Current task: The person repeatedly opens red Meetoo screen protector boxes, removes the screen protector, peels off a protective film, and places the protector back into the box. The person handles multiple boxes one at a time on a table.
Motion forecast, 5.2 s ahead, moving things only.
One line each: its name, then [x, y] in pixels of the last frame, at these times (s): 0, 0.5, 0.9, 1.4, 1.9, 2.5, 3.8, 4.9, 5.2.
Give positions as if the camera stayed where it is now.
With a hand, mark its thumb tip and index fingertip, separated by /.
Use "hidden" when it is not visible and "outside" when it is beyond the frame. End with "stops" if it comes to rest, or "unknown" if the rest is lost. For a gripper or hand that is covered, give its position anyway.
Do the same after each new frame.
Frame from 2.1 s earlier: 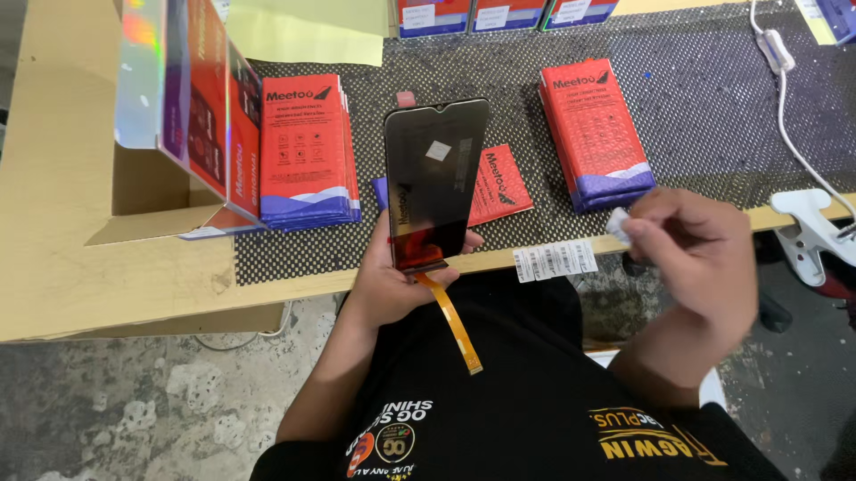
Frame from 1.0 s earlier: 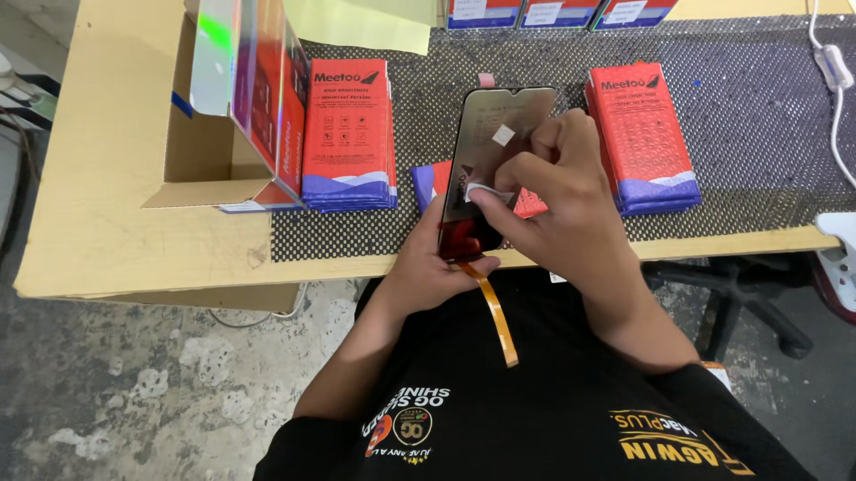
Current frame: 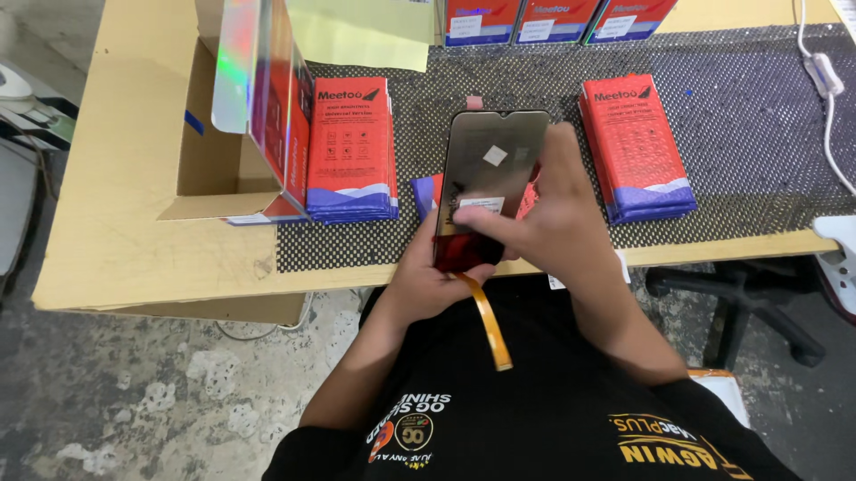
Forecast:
phone display panel with orange flex cable: [487, 187] [479, 185] [488, 188] [482, 167] [632, 150] [669, 184] [650, 183] hidden hidden
small white barcode sticker: [480, 206] [473, 204] [480, 207] [481, 181] hidden hidden hidden hidden hidden
red Meetoo bubble sleeve: [431, 195] [431, 195] [431, 195] [431, 195] [431, 195] [503, 197] [532, 207] [671, 128] [677, 120]
left hand: [490, 270]/[474, 209] [486, 266]/[474, 209] [493, 271]/[484, 216] [514, 260]/[484, 191] [556, 206]/[588, 169] [514, 245]/[502, 166] [530, 258]/[532, 165] [627, 251]/[627, 161] [650, 263]/[654, 184]
right hand: [461, 214]/[505, 143] [470, 220]/[524, 144] [495, 192]/[555, 116] [535, 273]/[545, 244] [591, 250]/[598, 172] [636, 221]/[659, 194] [605, 232]/[600, 210] [682, 178]/[727, 133] [698, 147]/[734, 109]

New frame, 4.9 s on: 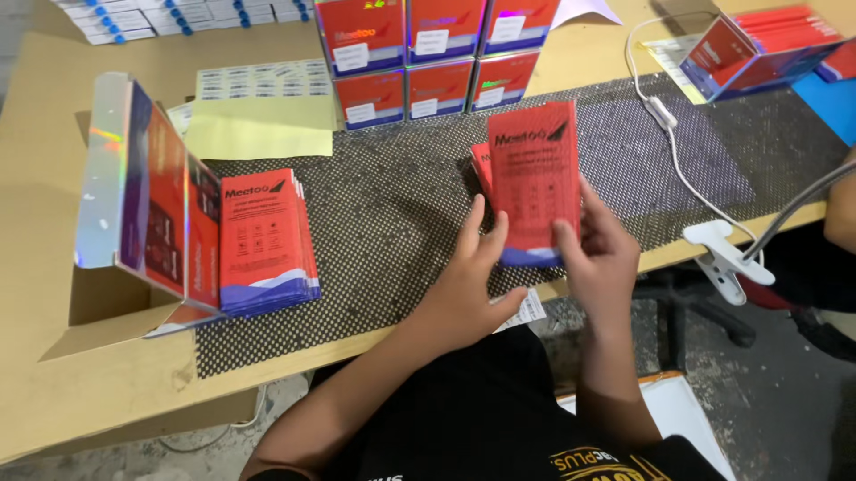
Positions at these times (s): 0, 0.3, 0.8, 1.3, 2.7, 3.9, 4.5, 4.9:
red Meetoo bubble sleeve: [534, 183] [544, 172] [523, 191] [523, 192] [512, 190] stops
red Meetoo bubble sleeve: [261, 240] [261, 240] [261, 240] [261, 240] [261, 240] [445, 267] [428, 283] [431, 285]
left hand: [522, 296]/[505, 216] [551, 300]/[539, 229] [518, 259]/[522, 220] [518, 256]/[523, 219] [290, 334]/[276, 299] [394, 328]/[346, 236] [400, 325]/[344, 255] [400, 329]/[348, 259]
right hand: [557, 221]/[580, 180] [565, 192]/[582, 159] [538, 212]/[552, 183] [544, 217]/[556, 189] [385, 354]/[364, 324] [518, 286]/[541, 262] [483, 287]/[473, 272] [490, 283]/[491, 284]

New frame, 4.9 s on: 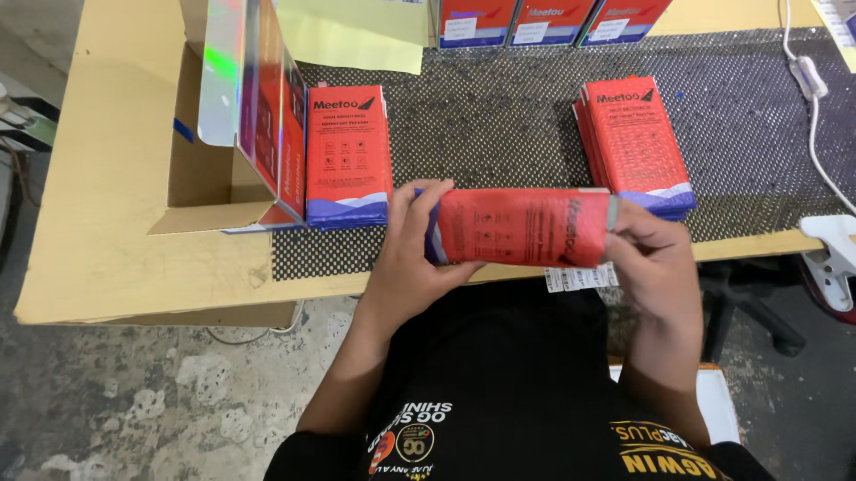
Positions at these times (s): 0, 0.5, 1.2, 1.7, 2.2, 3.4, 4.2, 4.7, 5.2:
red Meetoo bubble sleeve: [519, 227] [501, 200] [483, 200] [489, 199] [485, 197] [546, 189] stops
phone display panel with orange flex cable: [613, 220] [690, 173] [644, 184] [629, 186] [611, 186] [514, 126] [485, 140] [492, 147] [492, 146]
left hand: [488, 265]/[450, 181] [486, 246]/[432, 168] [484, 239]/[448, 184] [487, 236]/[453, 181] [488, 237]/[460, 183] [483, 239]/[485, 146] [471, 224]/[468, 145] [476, 215]/[471, 146] [479, 216]/[471, 148]
right hand: [589, 235]/[589, 236] [762, 206]/[752, 214] [725, 200]/[717, 198] [709, 200]/[699, 192] [688, 197]/[676, 213] [572, 222]/[563, 239] [488, 246]/[484, 252] [493, 248]/[489, 263] [503, 257]/[503, 271]

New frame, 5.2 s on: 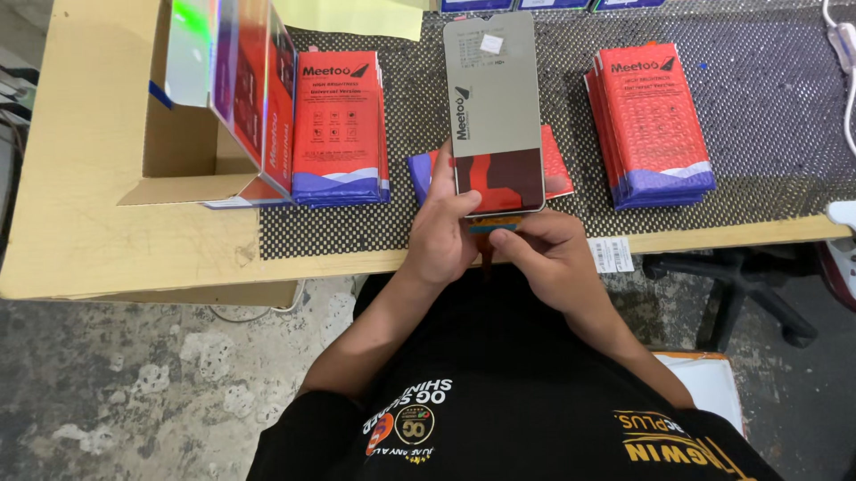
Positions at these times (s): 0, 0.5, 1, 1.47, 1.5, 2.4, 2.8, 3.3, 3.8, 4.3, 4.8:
phone display panel with orange flex cable: [494, 116] [486, 117] [484, 112] [478, 109] [478, 108] [497, 120] [505, 121] [509, 123] [520, 130] [520, 132] [521, 138]
left hand: [478, 192]/[471, 119] [477, 191]/[466, 121] [484, 210]/[462, 126] [482, 214]/[456, 122] [482, 213]/[456, 122] [463, 210]/[473, 141] [466, 207]/[472, 141] [471, 210]/[479, 144] [517, 269]/[491, 159] [515, 261]/[489, 159] [516, 256]/[496, 159]
right hand: [503, 237]/[502, 252] [487, 249]/[488, 250] [490, 299]/[496, 294] [509, 324]/[518, 298] [508, 329]/[514, 303] [511, 255]/[513, 241] [514, 250]/[513, 236] [521, 248]/[518, 233] [526, 225]/[536, 212] [524, 226]/[533, 188] [541, 235]/[542, 214]

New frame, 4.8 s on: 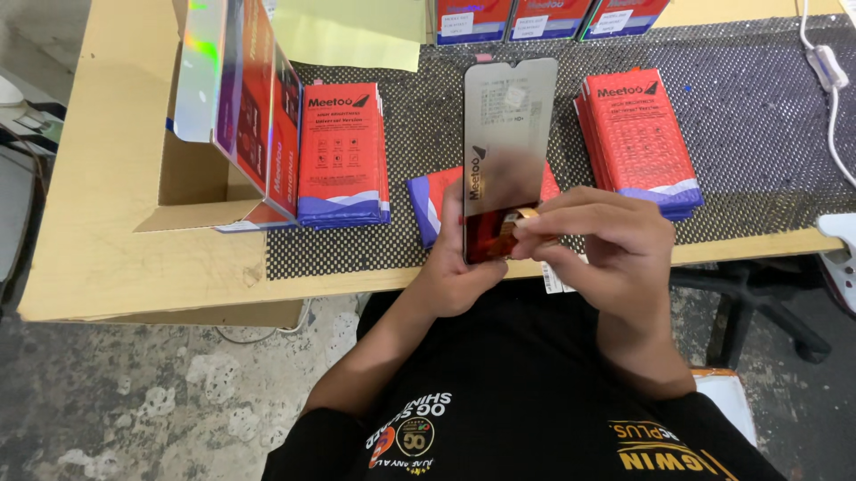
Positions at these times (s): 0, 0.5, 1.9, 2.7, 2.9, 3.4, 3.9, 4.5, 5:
phone display panel with orange flex cable: [507, 158] [494, 155] [549, 197] [534, 180] [529, 179] [514, 175] stops
clear printed protective film: hidden hidden [549, 197] [547, 212] [530, 222] [514, 243] stops
left hand: [509, 270]/[486, 177] [491, 247]/[485, 176] [497, 270]/[501, 233] [469, 232]/[461, 191] [446, 221]/[435, 188] [429, 212]/[417, 183] stops
right hand: [527, 248]/[527, 228] [508, 230]/[535, 140] [647, 154]/[650, 164] [611, 235]/[615, 233] [605, 242]/[611, 237] stops

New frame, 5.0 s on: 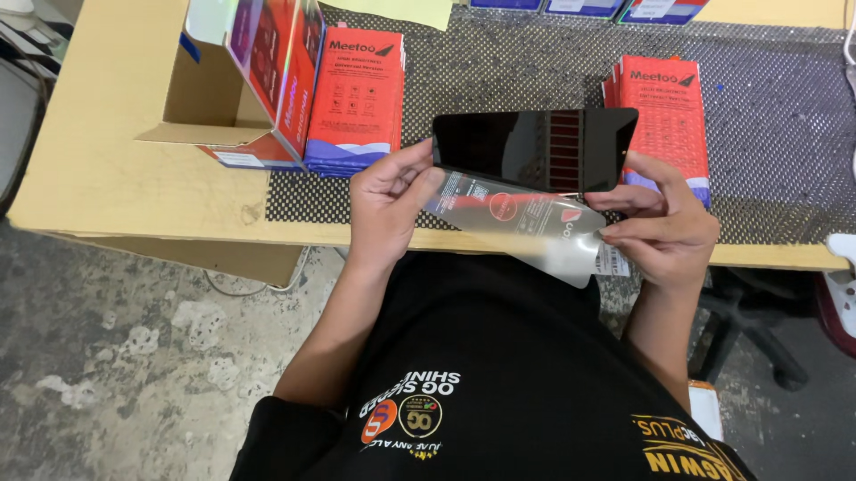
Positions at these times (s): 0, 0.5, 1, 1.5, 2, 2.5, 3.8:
phone display panel with orange flex cable: [532, 151] [533, 152] [536, 154] [534, 158] [532, 160] [532, 170] [531, 194]
clear printed protective film: [516, 222] [517, 222] [517, 221] [516, 223] [518, 222] [521, 225] [531, 194]
left hand: [441, 175]/[431, 142] [441, 176]/[431, 143] [442, 173]/[435, 143] [442, 175]/[440, 143] [443, 178]/[442, 149] [450, 185]/[450, 156] [455, 185]/[448, 168]
right hand: [605, 234]/[610, 228] [605, 235]/[611, 229] [606, 236]/[610, 230] [607, 238]/[612, 230] [610, 236]/[613, 228] [614, 239]/[616, 232] [625, 224]/[628, 218]

